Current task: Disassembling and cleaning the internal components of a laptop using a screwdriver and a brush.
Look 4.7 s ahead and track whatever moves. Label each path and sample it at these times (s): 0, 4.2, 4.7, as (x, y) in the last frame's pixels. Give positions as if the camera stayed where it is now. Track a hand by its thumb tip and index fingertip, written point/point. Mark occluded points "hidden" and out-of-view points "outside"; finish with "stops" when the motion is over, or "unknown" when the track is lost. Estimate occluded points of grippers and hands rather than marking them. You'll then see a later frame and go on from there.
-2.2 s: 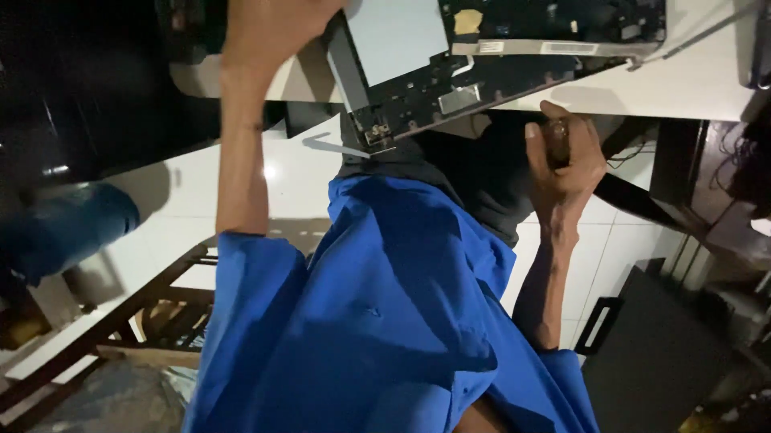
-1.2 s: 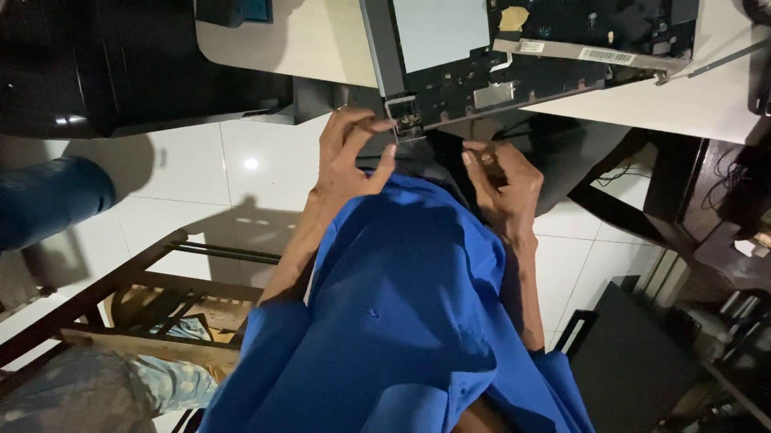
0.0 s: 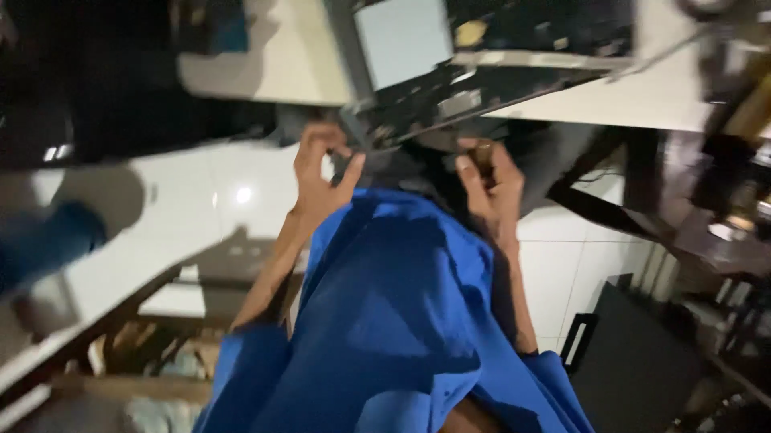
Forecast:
black laptop chassis: (476, 51) outside outside
amber-handled screwdriver: (483, 156) (658, 55) (658, 55)
metal laptop hinge bracket: (352, 127) (343, 29) (344, 32)
left hand: (364, 154)/(347, 150) (368, 107)/(327, 48) (356, 109)/(331, 60)
right hand: (464, 156)/(464, 140) (671, 69)/outside (401, 61)/(408, 45)

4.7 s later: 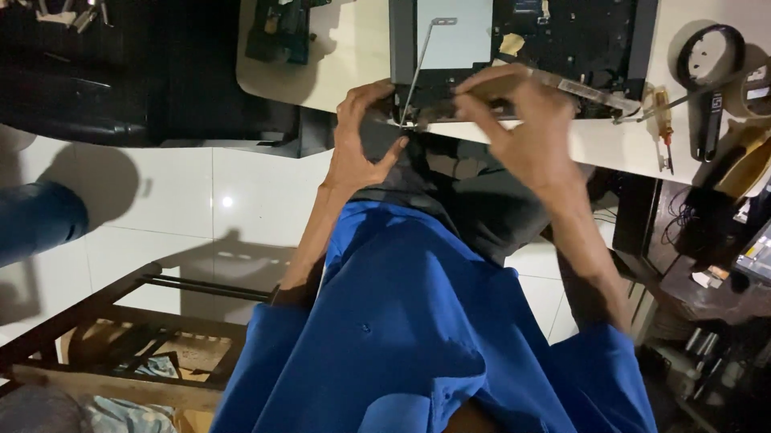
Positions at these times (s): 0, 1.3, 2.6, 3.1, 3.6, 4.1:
black laptop chassis: (520, 51) (524, 60) (523, 56) (526, 32) (530, 50) (530, 64)
wooden-handled brush: (470, 101) (491, 95) (614, 188) outside hidden hidden
metal laptop hinge bracket: (418, 70) (412, 75) (411, 74) (397, 61) (406, 69) (519, 122)
left hand: (403, 136)/(390, 90) (407, 140)/(392, 95) (411, 142)/(415, 112) (421, 127)/(429, 112) (385, 71)/(399, 66) (388, 5)/outside
right hand: (459, 101)/(467, 88) (504, 85)/(496, 77) (727, 138)/(701, 148) outside (756, 20)/(765, 15) (730, 154)/(758, 130)

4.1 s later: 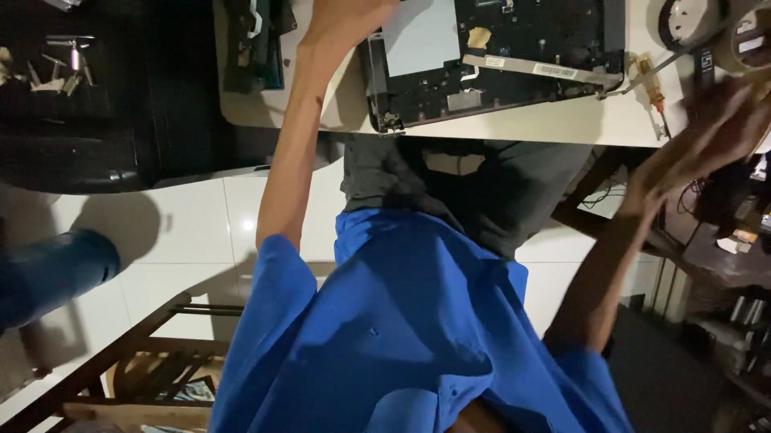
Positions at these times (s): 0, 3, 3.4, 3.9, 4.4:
black laptop chassis: (494, 51) (446, 70) (455, 74) (456, 61) (453, 67)
amber-handled screwdriver: (653, 91) (593, 97) (570, 90) (530, 69) (530, 84)
left hand: (346, 17)/outside (383, 44)/(367, 10) (421, 68)/(422, 51) (474, 98)/(466, 93) (453, 95)/(458, 85)
right hand: (722, 109)/(750, 79) (585, 109)/(583, 97) (554, 96)/(556, 90) (507, 74)/(526, 57) (504, 88)/(528, 76)

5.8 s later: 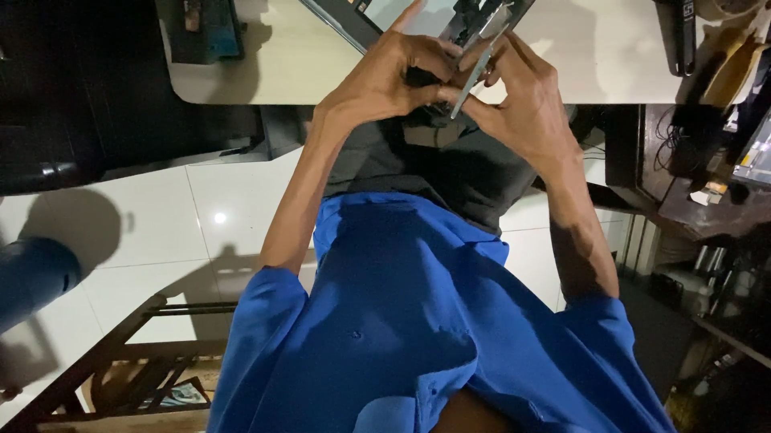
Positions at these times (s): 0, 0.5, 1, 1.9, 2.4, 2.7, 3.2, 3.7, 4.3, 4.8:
amber-handled screwdriver: (479, 67) (465, 67) (488, 48) (477, 59) (473, 62) (473, 61) (465, 64) (464, 66) (470, 59) (475, 52)
metal laptop hinge bracket: (475, 75) (475, 74) (477, 71) (478, 74) (484, 77) (486, 80) (488, 82) (489, 86) (464, 65) (455, 62)
left hand: (464, 96)/(460, 98) (460, 92)/(466, 93) (464, 88)/(465, 90) (466, 87)/(459, 76) (472, 83)/(470, 54) (451, 88)/(448, 65) (451, 127)/(472, 117) (449, 116)/(460, 120) (448, 116)/(454, 119) (448, 116)/(450, 119)
right hand: (442, 92)/(463, 59) (453, 80)/(449, 49) (468, 70)/(457, 42) (473, 63)/(452, 37) (472, 65)/(453, 37) (476, 57)/(463, 28) (482, 58)/(472, 29) (479, 60)/(471, 28) (472, 62)/(475, 35) (474, 62)/(476, 38)

